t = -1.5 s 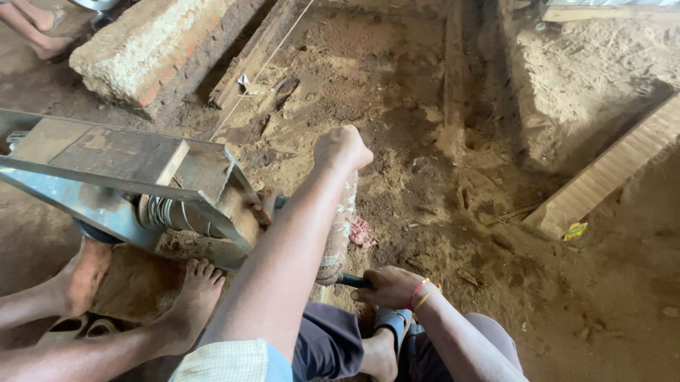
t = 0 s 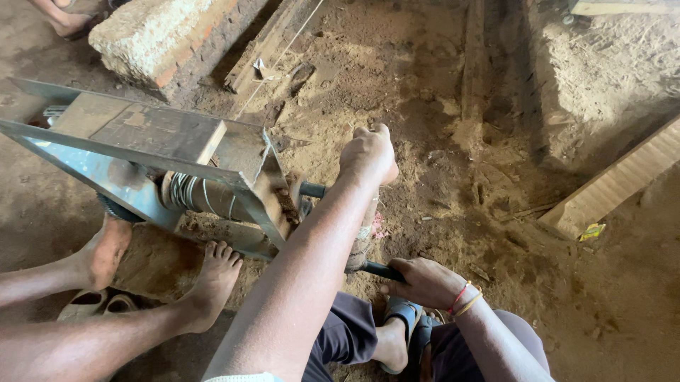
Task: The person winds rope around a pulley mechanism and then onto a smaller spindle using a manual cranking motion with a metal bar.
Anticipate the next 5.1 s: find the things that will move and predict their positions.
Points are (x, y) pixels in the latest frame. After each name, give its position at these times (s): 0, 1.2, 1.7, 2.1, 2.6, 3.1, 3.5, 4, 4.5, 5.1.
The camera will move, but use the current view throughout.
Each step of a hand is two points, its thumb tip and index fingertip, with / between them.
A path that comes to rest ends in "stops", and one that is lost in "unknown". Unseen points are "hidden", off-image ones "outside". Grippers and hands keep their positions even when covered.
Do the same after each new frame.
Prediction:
left hand: (376, 169)/(372, 123) (387, 163)/(376, 133) (387, 156)/(382, 147) (380, 152)/(365, 132) (361, 289)/(357, 248) (366, 281)/(354, 239) (366, 284)/(358, 248) (363, 285)/(360, 261) (365, 280)/(360, 253) (353, 281)/(353, 243)
right hand: (379, 290)/(397, 276) (346, 233)/(394, 187) (346, 216)/(397, 173) (346, 211)/(396, 171) (345, 220)/(393, 176) (341, 197)/(368, 149) (350, 175)/(359, 138) (349, 165)/(358, 137) (355, 152)/(360, 130) (359, 150)/(358, 132)

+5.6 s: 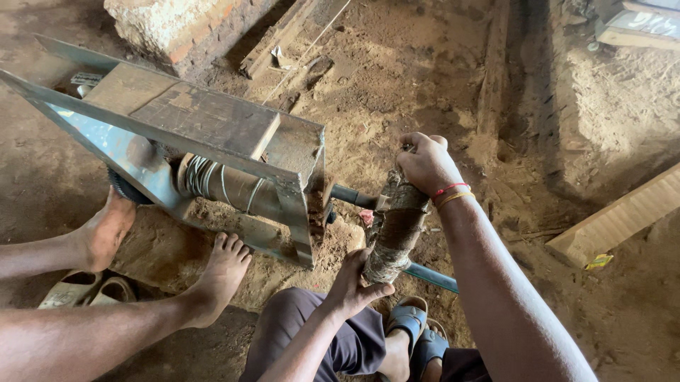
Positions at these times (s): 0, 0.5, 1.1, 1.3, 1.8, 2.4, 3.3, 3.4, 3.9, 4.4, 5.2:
rope-wrapped crank wheel with metal handle: (398, 215) (400, 216) (400, 213) (402, 210) (406, 207) (404, 207) (403, 206) (402, 206) (402, 206) (405, 203) (407, 204)
left hand: (393, 294)/(385, 262) (394, 294)/(386, 265) (395, 288)/(386, 263) (398, 285)/(385, 259) (405, 277)/(387, 261) (400, 278)/(399, 247) (399, 280)/(397, 253) (399, 280)/(397, 253) (402, 273)/(398, 247) stops

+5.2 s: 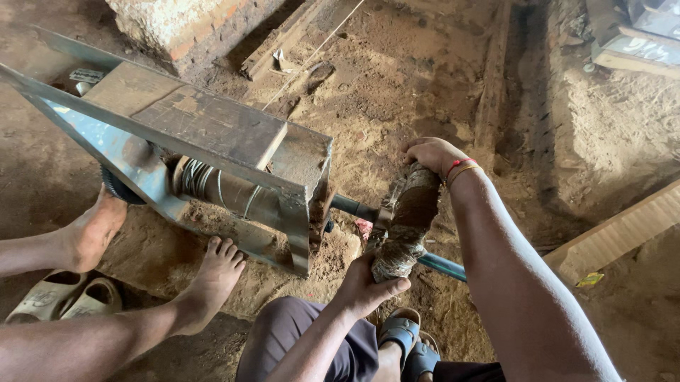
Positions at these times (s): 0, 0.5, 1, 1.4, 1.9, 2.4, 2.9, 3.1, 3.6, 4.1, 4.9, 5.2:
rope-wrapped crank wheel with metal handle: (408, 215) (407, 216) (397, 223) (399, 228) (397, 227) (396, 224) (391, 227) (394, 228) stops
left hand: (406, 285)/(402, 258) (404, 285)/(400, 257) (397, 280)/(396, 253) (391, 272)/(399, 254) (405, 270)/(402, 253) (393, 286)/(382, 249) (372, 302)/(372, 253) (377, 302)/(377, 256) (384, 300)/(383, 259) (373, 297)/(379, 248) stops
right hand: (413, 165)/(403, 158) (416, 164)/(403, 157) (396, 193)/(427, 155) (396, 197)/(421, 161) (400, 179)/(418, 153) (398, 174)/(416, 150) (395, 173)/(413, 150) (397, 172)/(414, 151) (402, 164)/(405, 156) (401, 164)/(407, 154) (402, 165)/(407, 153) (403, 163)/(403, 158)

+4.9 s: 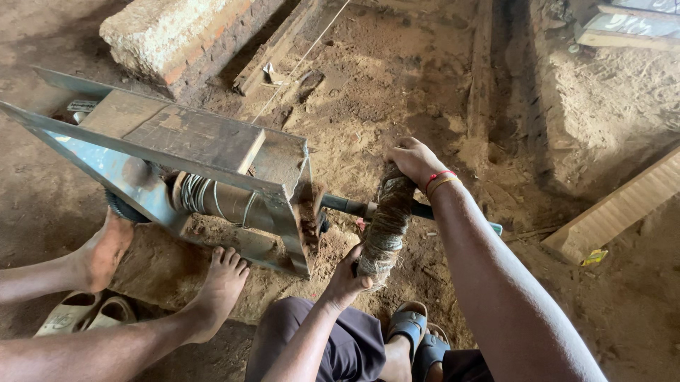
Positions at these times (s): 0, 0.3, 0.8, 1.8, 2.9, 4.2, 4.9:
left hand: (366, 286)/(377, 241) (368, 283)/(376, 241) (369, 279)/(374, 247) (363, 275)/(369, 248) (371, 256)/(375, 247) stops
right hand: (387, 157)/(393, 145) (389, 156)/(389, 151) (386, 152)/(386, 153) (437, 181)/(442, 187) (433, 162)/(444, 171) (436, 157)/(445, 166) (436, 157)/(446, 166)

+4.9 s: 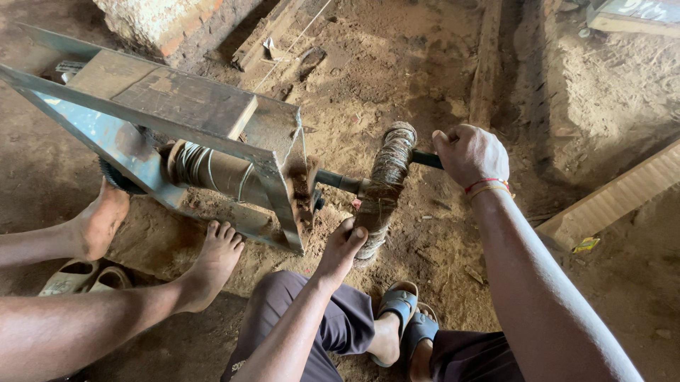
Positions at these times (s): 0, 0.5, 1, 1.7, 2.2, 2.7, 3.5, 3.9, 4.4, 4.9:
rope-wrapped crank wheel with metal handle: (385, 192) (384, 192) (385, 193) (384, 195) (390, 194) (392, 195) (399, 190) (399, 191) (396, 196) (396, 198)
left hand: (362, 233)/(371, 224) (363, 233)/(372, 222) (367, 234)/(373, 225) (232, 256)/(238, 241) (238, 258)/(244, 244) (356, 252)/(349, 221) (421, 220)/(396, 166) (426, 209)/(398, 151) (422, 203)/(394, 147) (421, 201)/(397, 143)
right hand: (435, 135)/(446, 146) (436, 135)/(446, 145) (438, 132)/(446, 142) (442, 123)/(453, 133) (452, 114)/(461, 128) (464, 123)/(473, 135) (449, 118)/(459, 128) (446, 120)/(455, 129) (448, 116)/(458, 133) (426, 151)/(447, 147)

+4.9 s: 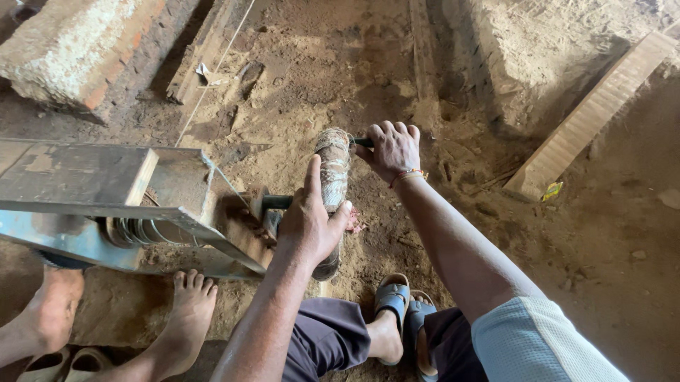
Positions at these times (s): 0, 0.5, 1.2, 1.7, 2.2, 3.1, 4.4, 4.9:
left hand: (347, 204)/(308, 153) (348, 199)/(309, 150) (349, 173)/(312, 132) (350, 166)/(311, 136) (345, 224)/(301, 184) (345, 195)/(305, 147) (338, 173)/(307, 131) (342, 165)/(312, 128)
right hand: (352, 149)/(372, 140) (352, 152)/(371, 143) (359, 156)/(373, 156) (359, 158)/(372, 156) (356, 159)/(370, 158) (358, 191)/(367, 166) (354, 213)/(364, 187) (353, 216)/(364, 194)

